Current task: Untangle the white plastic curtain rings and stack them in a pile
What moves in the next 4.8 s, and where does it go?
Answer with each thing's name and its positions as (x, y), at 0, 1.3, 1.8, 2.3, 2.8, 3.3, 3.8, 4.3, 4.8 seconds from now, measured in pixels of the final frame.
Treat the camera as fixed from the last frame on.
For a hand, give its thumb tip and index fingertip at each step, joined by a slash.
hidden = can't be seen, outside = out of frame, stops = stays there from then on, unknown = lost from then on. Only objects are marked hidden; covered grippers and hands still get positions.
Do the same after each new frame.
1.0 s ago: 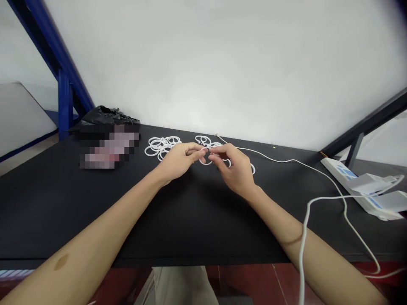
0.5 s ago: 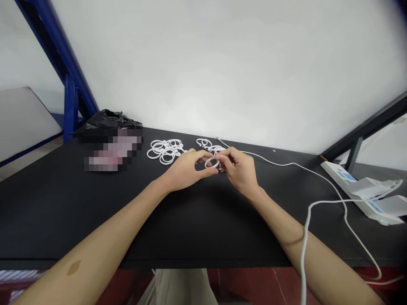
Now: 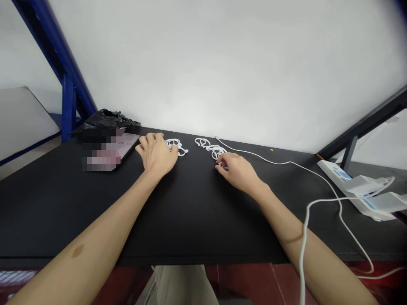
white plastic curtain ring: hidden (220, 157) (210, 158) (206, 163) (206, 166) (208, 163) (212, 161) (213, 161) (210, 155)
left hand: (173, 144)/(164, 137) (181, 142)/(174, 134) (207, 163)/(211, 153) (209, 168)/(209, 160) (211, 173)/(208, 166) (211, 169)/(210, 159) (214, 168)/(214, 155) (214, 168)/(216, 155) (212, 162)/(211, 148)
right hand: (219, 166)/(219, 165) (216, 162)/(220, 156) (214, 158)/(211, 154) (210, 161)/(206, 159) (207, 161)/(208, 165) (211, 159)/(210, 161) (214, 158)/(211, 156) (220, 154)/(221, 151) (222, 150)/(223, 150)

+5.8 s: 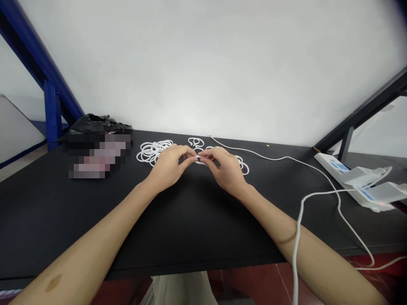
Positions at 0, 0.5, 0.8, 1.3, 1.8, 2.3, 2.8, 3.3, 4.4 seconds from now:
white plastic curtain ring: (199, 158) (206, 156) (206, 159) (180, 144) hidden hidden hidden hidden hidden
white plastic curtain ring: (197, 152) (197, 152) (197, 152) (197, 152) (187, 162) (194, 167) (198, 159) (201, 160) (180, 155)
left hand: (197, 157)/(197, 159) (200, 161)/(201, 164) (202, 166)/(205, 165) (182, 149)/(185, 150) (182, 153)/(185, 152) (194, 165)/(191, 169) (199, 164)/(199, 170) (201, 164)/(200, 172) (181, 158)/(180, 160)
right hand: (202, 158)/(198, 156) (211, 144)/(202, 150) (208, 148)/(206, 154) (202, 159)/(200, 151) (203, 166)/(200, 164) (192, 174)/(194, 168) (203, 155)/(201, 152) (202, 154)/(200, 154) (213, 159)/(213, 160)

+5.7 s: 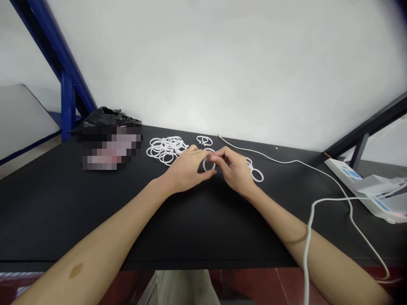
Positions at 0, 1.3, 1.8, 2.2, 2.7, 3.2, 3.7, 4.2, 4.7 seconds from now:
white plastic curtain ring: hidden hidden hidden hidden (223, 155) (214, 159) (206, 164) (204, 162) hidden
left hand: (215, 171)/(215, 164) (212, 165)/(210, 156) (210, 164)/(206, 154) (196, 154)/(197, 143) (202, 159)/(205, 151) (209, 168)/(211, 154) (216, 173)/(214, 162) (212, 168)/(211, 159) (198, 156)/(198, 157)
right hand: (212, 156)/(213, 161) (210, 161)/(207, 155) (222, 150)/(221, 149) (231, 159)/(238, 161) (226, 161)/(226, 159) (212, 163)/(210, 158) (212, 159)/(213, 164) (209, 160)/(210, 160) (208, 151)/(206, 149)

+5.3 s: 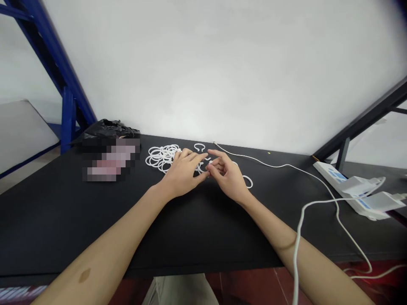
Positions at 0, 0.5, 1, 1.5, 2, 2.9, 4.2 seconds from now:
white plastic curtain ring: (200, 147) (200, 147) (200, 147) (199, 148) (207, 161) (208, 165) (214, 167)
left hand: (208, 171)/(209, 156) (210, 175)/(209, 163) (204, 173)/(204, 161) (196, 166)/(196, 153) (203, 169)/(205, 149) (211, 172)/(208, 162) (207, 169)/(205, 155)
right hand: (208, 166)/(208, 153) (208, 163)/(205, 162) (208, 163)/(206, 159) (197, 149)/(198, 145) (210, 163)/(204, 162) (214, 158)/(212, 159) (215, 158)/(214, 164)

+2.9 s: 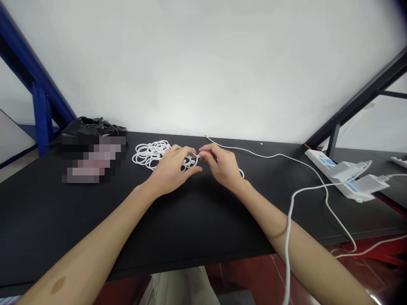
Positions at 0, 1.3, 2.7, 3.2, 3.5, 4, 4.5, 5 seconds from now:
white plastic curtain ring: (196, 159) (203, 161) stops
white plastic curtain ring: hidden hidden (195, 160) (195, 158) (194, 158) (199, 158) (196, 157) (178, 149)
left hand: (200, 167)/(197, 156) (197, 164)/(194, 150) (195, 159)/(195, 160) (196, 162)/(193, 165) (195, 165)/(193, 169) (199, 163)/(201, 163) (196, 160)/(198, 163) (180, 153)/(181, 153)
right hand: (202, 152)/(201, 153) (205, 152)/(204, 158) (206, 156)/(203, 158) (212, 153)/(210, 158) (195, 163)/(192, 159) (204, 153)/(200, 152) (201, 154)/(198, 152) (205, 159)/(200, 154)

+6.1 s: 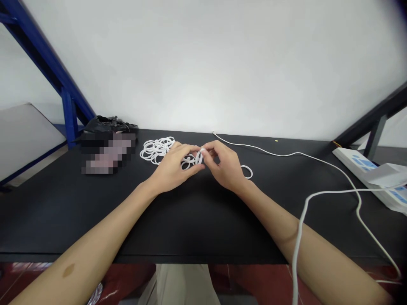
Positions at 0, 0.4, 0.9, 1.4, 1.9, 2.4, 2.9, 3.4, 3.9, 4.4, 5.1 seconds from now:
white plastic curtain ring: (199, 157) (199, 159) (198, 163) (191, 157) hidden hidden hidden hidden hidden hidden hidden
white plastic curtain ring: hidden hidden hidden hidden (229, 170) (216, 181) (197, 181) (193, 177) (168, 159) hidden hidden
white plastic curtain ring: (246, 172) (246, 172) (246, 172) (246, 172) (246, 172) (246, 172) (246, 172) (246, 172) (234, 162) (197, 168) (188, 172)
left hand: (202, 165)/(201, 151) (204, 166)/(199, 154) (203, 169)/(198, 160) (194, 164)/(192, 152) (173, 162)/(172, 150) (194, 179)/(193, 161) (201, 191)/(200, 170) (195, 183)/(199, 169) (173, 160)/(168, 146) (202, 189)/(198, 167) (196, 179)/(195, 167)
right hand: (203, 152)/(202, 152) (201, 152)/(201, 152) (201, 155)/(201, 159) (216, 147)/(212, 148) (221, 168)/(226, 166) (212, 171)/(216, 174) (195, 168)/(198, 170) (194, 169)/(198, 176) (229, 163)/(230, 163) (201, 164)/(202, 165) (193, 172)/(191, 170)

